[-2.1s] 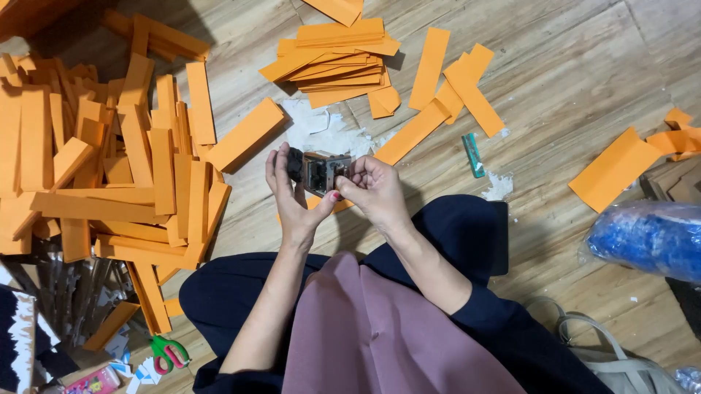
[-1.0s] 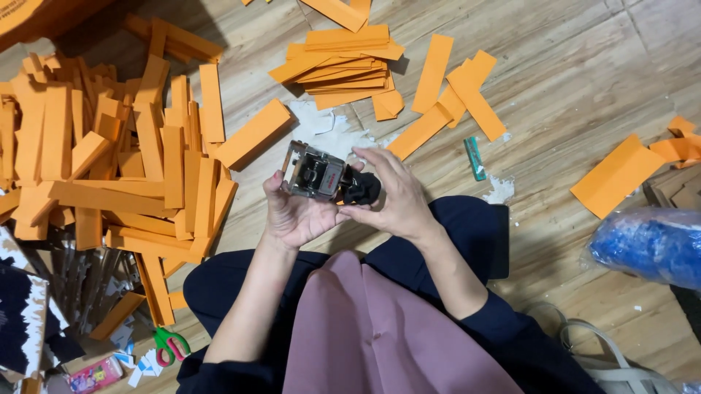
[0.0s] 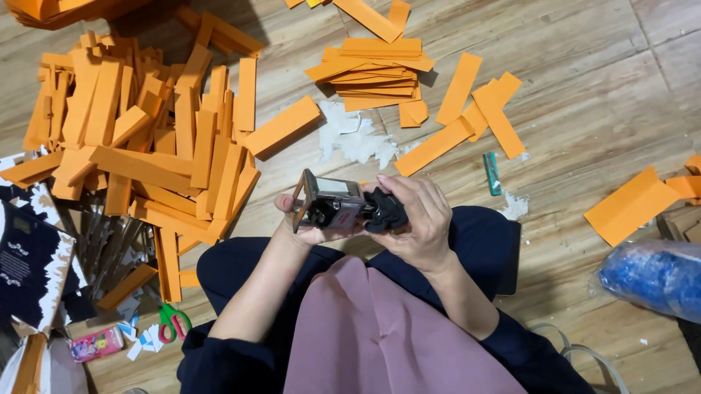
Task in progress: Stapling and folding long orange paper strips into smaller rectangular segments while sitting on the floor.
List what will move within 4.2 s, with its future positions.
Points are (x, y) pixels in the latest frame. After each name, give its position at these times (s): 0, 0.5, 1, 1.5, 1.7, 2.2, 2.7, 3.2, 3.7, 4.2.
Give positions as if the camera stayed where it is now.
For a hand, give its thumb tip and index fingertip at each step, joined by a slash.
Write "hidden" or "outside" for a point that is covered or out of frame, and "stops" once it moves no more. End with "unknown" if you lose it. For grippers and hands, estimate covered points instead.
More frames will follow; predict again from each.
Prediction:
metal stapler-like tool with black knob: (345, 207) (338, 174) (341, 175) (338, 178) (335, 177) (335, 177) (338, 192) stops
left hand: (285, 199)/(360, 169) (321, 189)/(344, 141) (343, 195)/(321, 138) (344, 196)/(314, 140) (342, 196)/(313, 141) (314, 184)/(339, 156) (286, 187)/(349, 172) (318, 207)/(344, 156) (335, 211)/(325, 148) (338, 214)/(323, 151)
right hand: (359, 220)/(381, 181) (362, 192)/(368, 185) (358, 183)/(359, 181) (353, 183)/(354, 180) (348, 182)/(351, 179) (363, 179)/(366, 165) (365, 207)/(366, 160) (350, 209)/(354, 201) (355, 201)/(356, 196) (354, 200)/(356, 194)

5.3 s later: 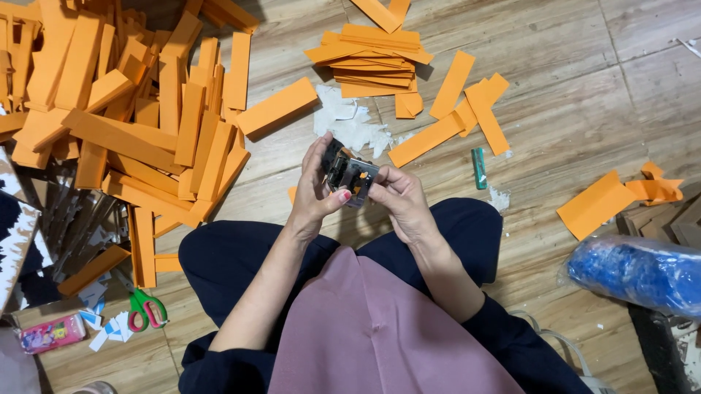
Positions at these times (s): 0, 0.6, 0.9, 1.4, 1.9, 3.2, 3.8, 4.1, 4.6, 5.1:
metal stapler-like tool with black knob: (348, 172) (348, 175) (346, 171) (410, 124) (531, 103) (531, 160) (532, 160) (539, 145) (603, 85) (628, 56)
left hand: (350, 195)/(330, 134) (337, 184)/(346, 160) (330, 176)/(350, 165) (408, 114)/(414, 125) (541, 72)/(562, 75) (564, 142)/(567, 145) (559, 126)/(577, 139) (505, 118)/(497, 90) (376, 132)/(347, 120) (385, 127)/(358, 110)
right hand: (364, 188)/(370, 187) (362, 179)/(363, 186) (359, 191)/(380, 155) (397, 148)/(408, 136) (487, 120)/(497, 109) (492, 165)/(497, 163) (491, 164)/(497, 161) (517, 149)/(524, 145) (577, 90)/(591, 87) (601, 61)/(613, 62)

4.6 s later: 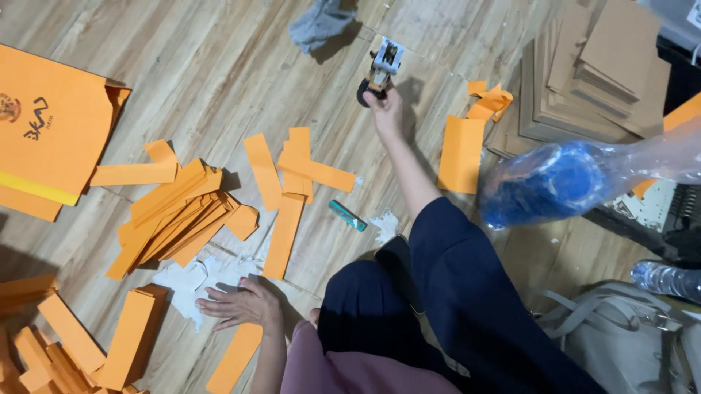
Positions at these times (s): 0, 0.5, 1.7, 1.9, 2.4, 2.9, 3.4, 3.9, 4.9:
metal stapler-like tool with black knob: (380, 72) (376, 35) hidden hidden hidden hidden hidden hidden hidden
left hand: (236, 280)/(205, 290) (239, 271)/(203, 279) (239, 280)/(205, 286) (222, 300)/(182, 308) outside outside outside outside outside
right hand: (366, 92)/(374, 78) (361, 56)/(372, 46) (287, 153)/(285, 154) (219, 315)/(210, 302) (263, 363)/(260, 355) (289, 358)/(286, 352) stops

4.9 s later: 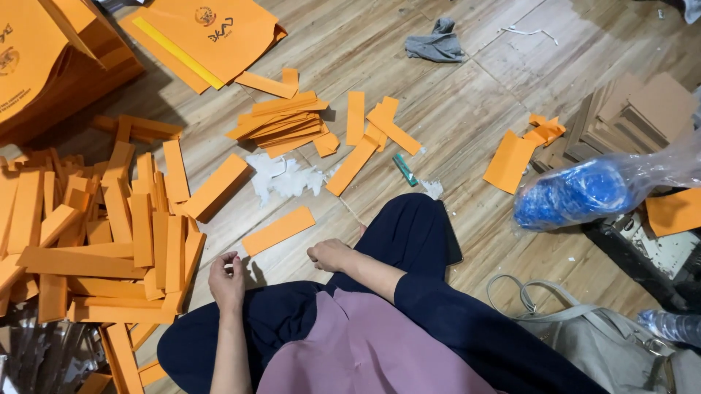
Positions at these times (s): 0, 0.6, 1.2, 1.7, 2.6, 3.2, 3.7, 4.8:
left hand: (236, 259)/(235, 255) (236, 259)/(235, 254) (236, 260)/(235, 255) (237, 259)/(236, 256) (239, 259)/(238, 255) (239, 259)/(238, 254) (239, 258)/(238, 253) (230, 201)/(215, 183)
right hand: (316, 266)/(316, 261) (317, 266)/(316, 261) (317, 266)/(316, 261) (317, 266)/(316, 260) (317, 266)/(317, 262) (317, 266)/(316, 261) (317, 266)/(316, 261) (269, 203)/(261, 186)

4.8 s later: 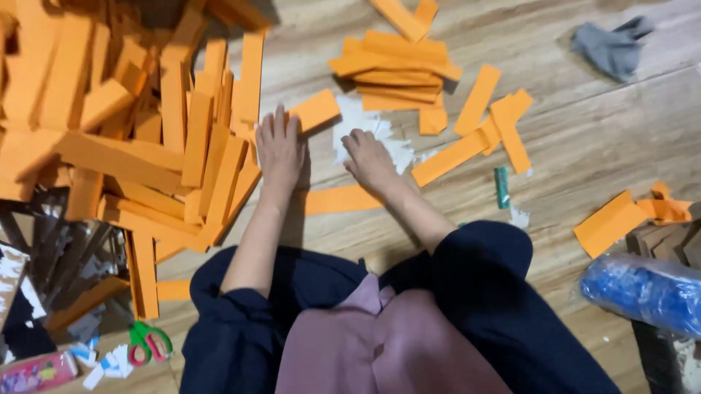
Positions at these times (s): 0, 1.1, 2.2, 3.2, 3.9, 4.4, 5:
left hand: (302, 146)/(296, 120) (320, 212)/(320, 210) (313, 212)/(315, 205) (311, 211)/(313, 206) (316, 210)/(315, 205) (317, 208)/(315, 204) (310, 209)/(310, 204)
right hand: (347, 170)/(345, 145) (364, 205)/(359, 203) (370, 204)/(371, 193) (371, 204)/(370, 198) (370, 200)/(369, 191) (370, 198)/(374, 193) (368, 202)/(369, 196)

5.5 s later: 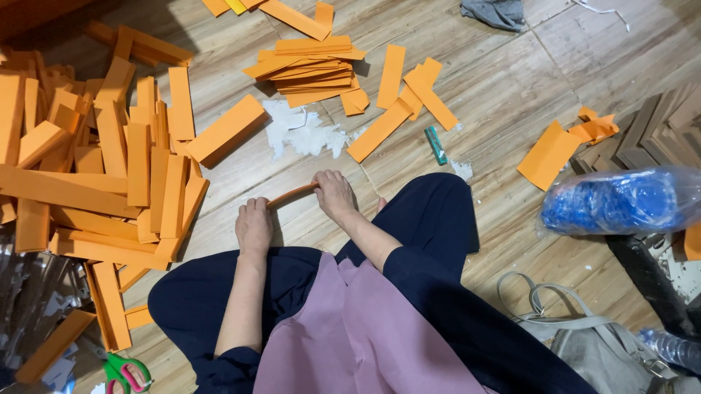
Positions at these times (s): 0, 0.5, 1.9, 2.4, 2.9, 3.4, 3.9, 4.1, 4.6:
orange paper strip: (292, 194) (292, 195) (297, 211) (297, 211) (297, 211) (291, 202) (295, 196) stops
left hand: (267, 212)/(265, 207) (272, 211)/(267, 205) (281, 147)/(295, 73) (282, 153)/(295, 78) (256, 172)/(265, 149) (277, 219)/(261, 194) (283, 214)/(274, 192) stops
right hand: (316, 192)/(316, 184) (312, 187)/(313, 179) (321, 173)/(336, 156) (321, 174)/(337, 157) (421, 81)/(412, 85) (313, 201)/(303, 173) (315, 203)/(307, 177) stops

